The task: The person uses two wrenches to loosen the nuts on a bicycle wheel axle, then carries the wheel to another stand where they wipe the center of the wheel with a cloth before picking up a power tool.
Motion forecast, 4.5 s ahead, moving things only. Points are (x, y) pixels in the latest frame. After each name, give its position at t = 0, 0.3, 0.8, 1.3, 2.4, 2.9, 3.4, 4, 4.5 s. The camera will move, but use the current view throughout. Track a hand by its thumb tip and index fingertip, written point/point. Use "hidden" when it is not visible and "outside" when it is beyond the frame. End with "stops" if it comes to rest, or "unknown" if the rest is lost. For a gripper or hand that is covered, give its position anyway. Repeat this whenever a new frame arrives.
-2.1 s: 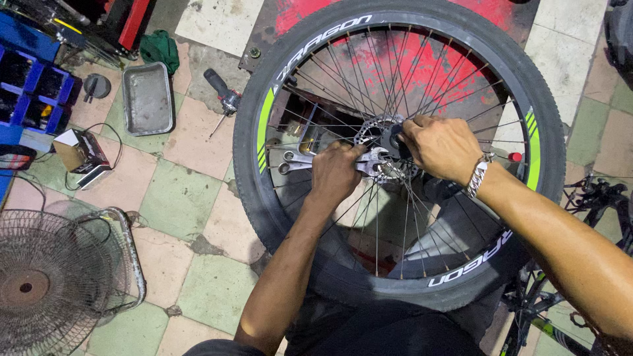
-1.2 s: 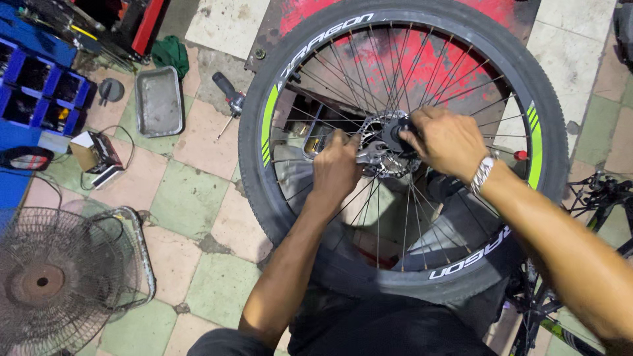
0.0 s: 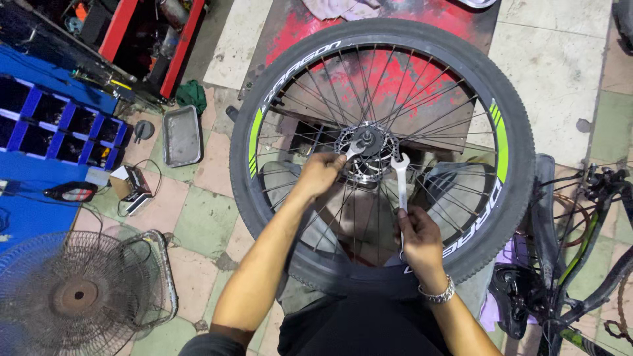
bicycle wheel with black tire and green rim decals: (381, 159) (380, 159) (379, 154) (385, 155) (386, 151) (387, 152) (387, 153) (378, 151) (395, 149)
smaller silver combination wrench: (328, 168) (325, 158) (352, 166) (350, 169) (353, 166) (346, 165) (346, 164) (337, 157) (373, 191)
larger silver combination wrench: (403, 205) (401, 205) (400, 201) (381, 186) (389, 176) (377, 183) (380, 184) (408, 182) (419, 181)
left hand: (342, 154)/(344, 163) (340, 152)/(334, 161) (360, 158)/(361, 163) (360, 151)/(361, 154) (362, 151)/(356, 147) (359, 155)/(344, 160) (360, 160)/(347, 161) (354, 156)/(339, 150) (378, 193)/(364, 182)
right hand: (401, 213)/(399, 212) (399, 212)/(396, 211) (400, 209)/(396, 208) (380, 193)/(374, 195) (385, 178)/(381, 184) (372, 179)/(368, 195) (372, 180)/(372, 197) (411, 207)/(408, 207) (400, 192)/(401, 201)

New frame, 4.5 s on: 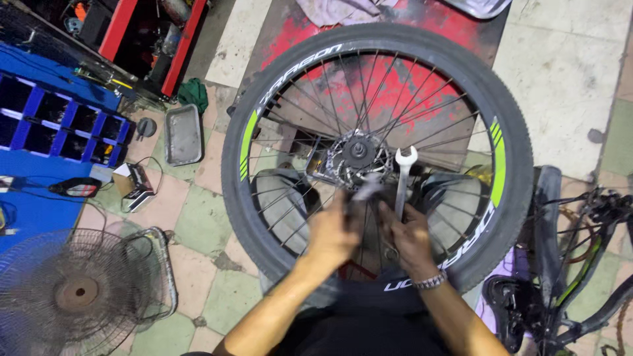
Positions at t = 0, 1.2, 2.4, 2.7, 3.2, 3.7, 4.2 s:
bicycle wheel with black tire and green rim decals: (377, 163) (372, 159) (365, 161) (353, 166) (364, 170) (356, 185) (345, 196)
smaller silver combination wrench: (354, 205) (374, 222) (419, 204) (400, 170) (367, 131) (351, 142) (320, 161)
larger silver combination wrench: (401, 196) (399, 193) (412, 175) (390, 148) (354, 116) (335, 126) (310, 158)
left hand: (358, 207)/(346, 195) (348, 157)/(339, 143) (210, 177)/(196, 173) (221, 206)/(237, 197) (323, 188)/(342, 183) (351, 175)/(354, 169) (346, 181)/(356, 172)
right hand: (381, 206)/(383, 214) (392, 188)/(387, 201) (408, 178)/(405, 203) (371, 168)/(391, 173) (350, 141)/(368, 138) (335, 152)/(349, 145) (330, 174)/(335, 162)

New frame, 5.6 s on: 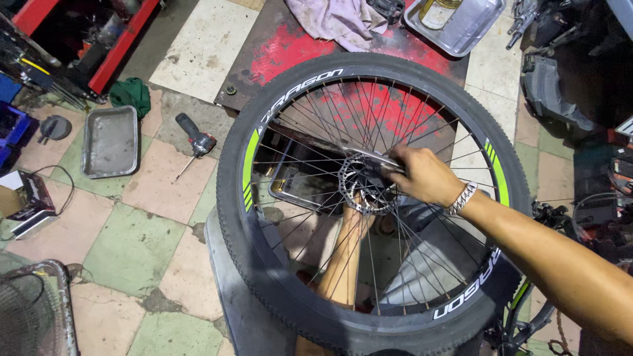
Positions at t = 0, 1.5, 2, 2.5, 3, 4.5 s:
bicycle wheel with black tire and green rim decals: (374, 202) (403, 193) (403, 193) (403, 193) (403, 193) (399, 186)
smaller silver combination wrench: (386, 163) (393, 222) (401, 218) (426, 219) (423, 213) (408, 214)
larger silver combination wrench: (374, 156) (404, 257) (413, 266) (337, 195) (334, 168) (460, 139)
left hand: (354, 198)/(370, 191) (394, 285)/(382, 266) (416, 282)/(403, 266) (330, 217)/(321, 213) (330, 184)/(314, 183) (393, 161)/(389, 153)
right hand: (387, 172)/(390, 160) (392, 236)/(385, 237) (405, 231)/(396, 236) (425, 220)/(415, 223) (423, 220)/(425, 210) (406, 211)/(405, 218)

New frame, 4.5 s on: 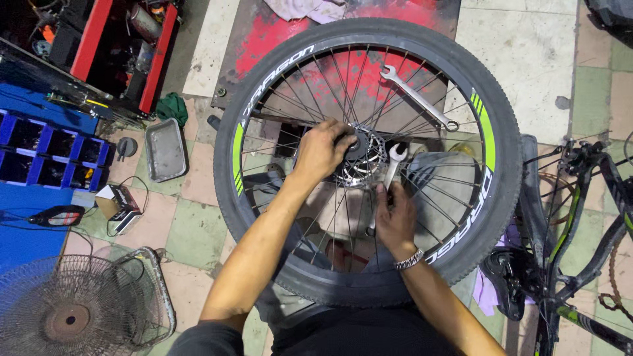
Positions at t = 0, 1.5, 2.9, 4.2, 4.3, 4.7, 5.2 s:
smaller silver combination wrench: (386, 188) (392, 165) (388, 147) (349, 201) (349, 202) (364, 184) (353, 187)
right hand: (381, 186)/(385, 192) (386, 162)/(395, 177) (376, 146)/(387, 157) (347, 195)/(341, 198) (347, 196)/(342, 197) (365, 181)/(358, 187) (353, 175)/(347, 180)

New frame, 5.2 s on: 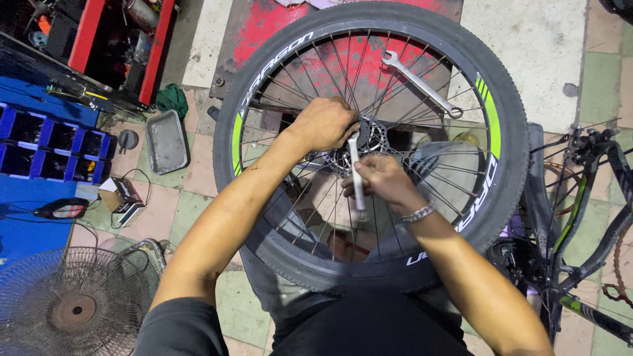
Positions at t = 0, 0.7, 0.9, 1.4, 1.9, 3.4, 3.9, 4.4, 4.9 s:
smaller silver combination wrench: (357, 178) (329, 189) (330, 191) (330, 192) (330, 192) (360, 183) (343, 184) (351, 186) (355, 180)
left hand: (357, 128)/(348, 121) (356, 128)/(345, 121) (355, 129)/(344, 122) (354, 129)/(346, 123) (356, 127)/(343, 121) (355, 200)/(356, 196) (341, 196)/(344, 196) (350, 198)/(357, 198) (355, 184)/(363, 189)
right hand: (357, 165)/(351, 171) (328, 185)/(320, 188) (329, 185)/(322, 190) (329, 186)/(321, 190) (330, 187)/(322, 191) (359, 175)/(358, 179) (372, 169)/(367, 171) (370, 173)/(368, 169) (392, 154)/(393, 149)

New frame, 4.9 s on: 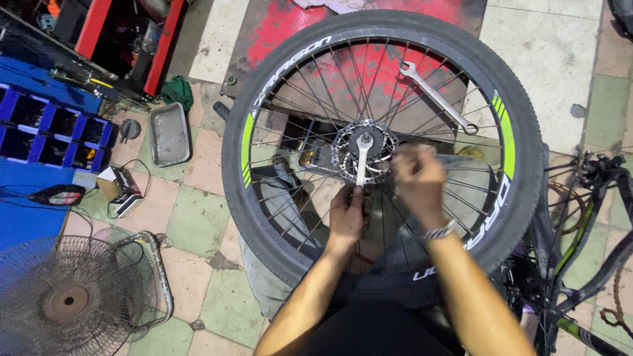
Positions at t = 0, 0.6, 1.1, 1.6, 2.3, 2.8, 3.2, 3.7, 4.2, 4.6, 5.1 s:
smaller silver combination wrench: (360, 182) (363, 179) (367, 179) (366, 179) (366, 180) (364, 180) (365, 181) (374, 191) (394, 197) stops
larger silver combination wrench: (439, 98) (436, 94) (431, 156) (418, 151) (382, 183) (422, 164) (415, 145) (401, 180) (415, 180) stops
left hand: (359, 186)/(367, 192) (367, 187)/(360, 194) (368, 179)/(365, 180) (371, 180)/(358, 182) (372, 183)/(358, 183) (370, 180)/(358, 179) (370, 182)/(360, 184) (376, 201)/(369, 188) (368, 140)/(356, 122) (369, 142)/(366, 124) (366, 150)/(365, 124)
right hand: (400, 158)/(401, 153) (445, 109)/(451, 100) (431, 173)/(443, 162) (420, 156)/(432, 149) (379, 185)/(380, 196) (423, 166)/(424, 175) (410, 145)/(424, 146) (387, 189)/(387, 203) (395, 174)/(398, 191) stops

